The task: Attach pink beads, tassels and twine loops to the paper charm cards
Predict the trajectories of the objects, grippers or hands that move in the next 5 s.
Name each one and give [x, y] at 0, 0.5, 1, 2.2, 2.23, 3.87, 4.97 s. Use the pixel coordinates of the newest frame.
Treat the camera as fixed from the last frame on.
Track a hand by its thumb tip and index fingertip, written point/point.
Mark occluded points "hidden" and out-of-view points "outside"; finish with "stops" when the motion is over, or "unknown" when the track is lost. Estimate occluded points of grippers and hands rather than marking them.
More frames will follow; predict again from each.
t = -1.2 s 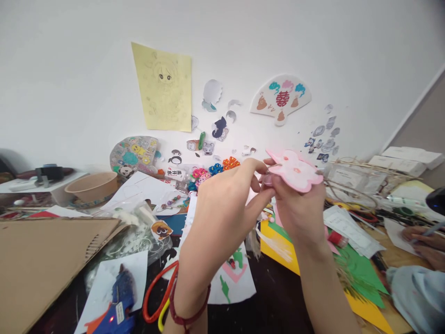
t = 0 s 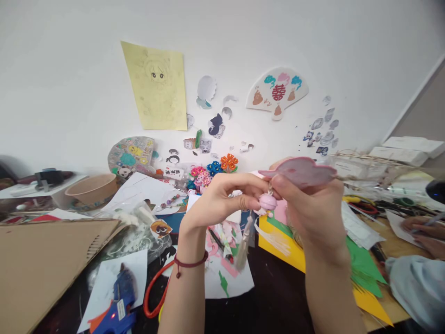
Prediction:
pink cloud-shaped charm card with bead, tassel and twine: [299, 173] [309, 182] [301, 174] [258, 176] [257, 175] [235, 174] [219, 172]
left hand: [268, 204]/[270, 203] [271, 208]/[275, 198] [270, 212]/[276, 204] [253, 178]/[247, 185] [254, 178]/[247, 184] [243, 167]/[237, 172] [228, 163]/[225, 170]
right hand: [268, 175]/[271, 176] [272, 182]/[277, 182] [273, 178]/[275, 193] [247, 180]/[254, 188] [246, 180]/[254, 188] unknown

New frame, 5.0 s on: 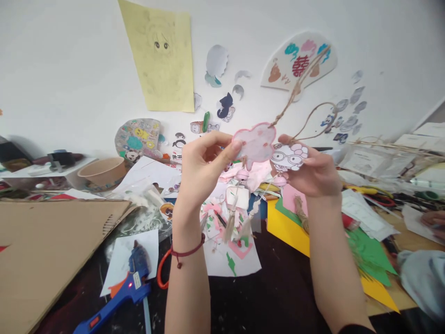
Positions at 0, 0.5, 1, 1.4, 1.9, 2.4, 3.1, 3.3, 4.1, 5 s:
pink cloud-shaped charm card with bead, tassel and twine: [254, 144] [253, 144] [225, 158] [214, 147] [181, 157] [184, 169] [189, 187] stops
Hello Kitty charm card with bead, tassel and twine: [289, 157] [297, 158] [294, 155] [298, 156] [295, 160] [301, 157] [325, 153] [327, 152] [329, 150] [324, 146]
left hand: [247, 143]/[241, 151] [247, 141]/[237, 151] [220, 154]/[220, 160] [214, 143]/[211, 150] [172, 149]/[176, 153] [235, 159]/[236, 164] [324, 183]/[305, 182] [324, 177]/[304, 177] [301, 173]/[297, 179] [286, 157]/[285, 149]
right hand: [296, 160]/[275, 142] [306, 156]/[277, 142] [301, 147]/[286, 132] [292, 146]/[289, 137] [289, 149]/[288, 143] [300, 139]/[300, 137] [334, 130]/[337, 125] [333, 130]/[337, 125] [335, 128]/[331, 125] [315, 163]/[342, 111]

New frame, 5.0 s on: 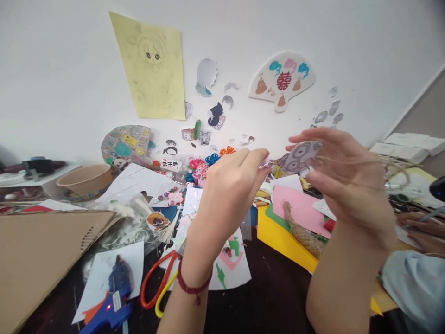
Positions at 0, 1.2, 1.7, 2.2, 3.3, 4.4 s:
Hello Kitty charm card with bead, tassel and twine: [300, 158] [311, 160] [307, 164] [326, 166] [313, 152] [268, 166]
left hand: [267, 167]/[267, 159] [267, 173]/[273, 177] [267, 171]/[270, 181] [259, 172]/[266, 178] [252, 163]/[238, 170] [263, 187]/[264, 193]
right hand: [293, 173]/[313, 127] [275, 176]/[286, 160] [272, 182]/[284, 164] [280, 176]/[296, 173] [277, 169]/[292, 165] [264, 174]/[268, 167]

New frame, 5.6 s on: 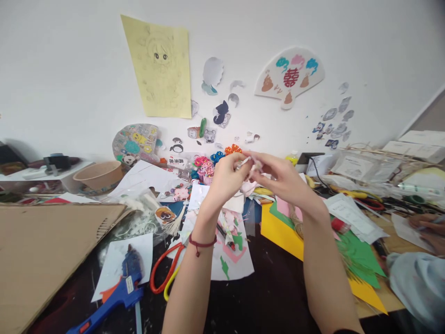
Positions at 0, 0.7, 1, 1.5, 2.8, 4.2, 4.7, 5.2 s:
Hello Kitty charm card with bead, tassel and twine: [256, 163] [271, 149] [259, 167] [262, 176] [261, 175] [238, 168] [248, 165] [253, 161]
left hand: [254, 160]/[254, 169] [252, 166]/[260, 169] [253, 173]/[260, 167] [249, 165]/[258, 166] [254, 154]/[254, 154] [238, 142]/[236, 153] [244, 156]/[235, 166] [257, 160]/[242, 150]
right hand: [250, 173]/[242, 155] [258, 159]/[255, 163] [252, 167]/[250, 159] [258, 170]/[256, 160] [247, 164]/[259, 172] [259, 175]/[262, 186] [276, 150]/[279, 159] [282, 148]/[278, 142]

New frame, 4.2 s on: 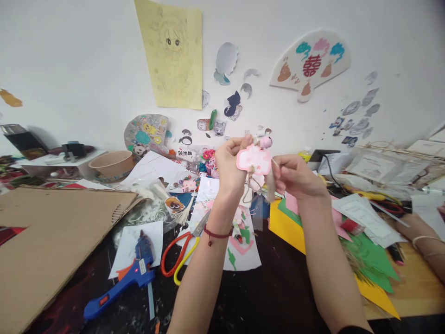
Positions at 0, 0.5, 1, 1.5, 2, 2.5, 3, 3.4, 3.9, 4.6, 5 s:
Hello Kitty charm card with bead, tassel and twine: [253, 161] [264, 158] [269, 153] [263, 149] [260, 161] [276, 142] [308, 126] [323, 122] [330, 121] [307, 129] [305, 130]
left hand: [255, 133]/[252, 145] [259, 147]/[249, 159] [274, 152]/[258, 142] [259, 149]/[255, 155] [259, 152]/[261, 155] [249, 143]/[248, 138] [299, 167]/[290, 172] [285, 161]/[288, 164] [291, 154]/[284, 163] [277, 150]/[271, 158] [280, 155]/[273, 165]
right hand: [277, 167]/[277, 180] [298, 142]/[298, 153] [306, 139]/[300, 133] [309, 136]/[306, 137] [265, 160]/[263, 147] [279, 146]/[286, 148] [313, 134]/[316, 144] [323, 129]/[326, 141] [329, 128]/[335, 142] [312, 131]/[309, 138] [309, 133]/[302, 139]

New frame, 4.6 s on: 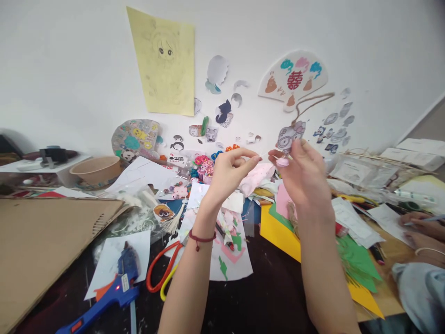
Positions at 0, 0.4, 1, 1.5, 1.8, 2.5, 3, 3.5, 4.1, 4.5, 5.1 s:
Hello Kitty charm card with bead, tassel and twine: [290, 137] [289, 138] [289, 137] [288, 138] [294, 135] [291, 136] [288, 142] [296, 158] [302, 152] [311, 149] [308, 150]
left hand: [264, 157]/[259, 164] [267, 161]/[261, 171] [270, 154]/[267, 162] [270, 150]/[271, 156] [272, 153]/[269, 158] [278, 155]/[278, 156] [279, 156]/[274, 157] [278, 159]/[276, 162] [275, 163]/[275, 153] [272, 161]/[268, 162] [271, 166]/[268, 157]
right hand: [295, 139]/[292, 146] [291, 141]/[286, 147] [294, 139]/[292, 148] [293, 139]/[293, 148] [300, 139]/[297, 150] [293, 142]/[297, 155] [280, 151]/[287, 146] [273, 163]/[285, 172] [283, 151]/[287, 161] [292, 146]/[294, 156] [292, 144]/[298, 158]

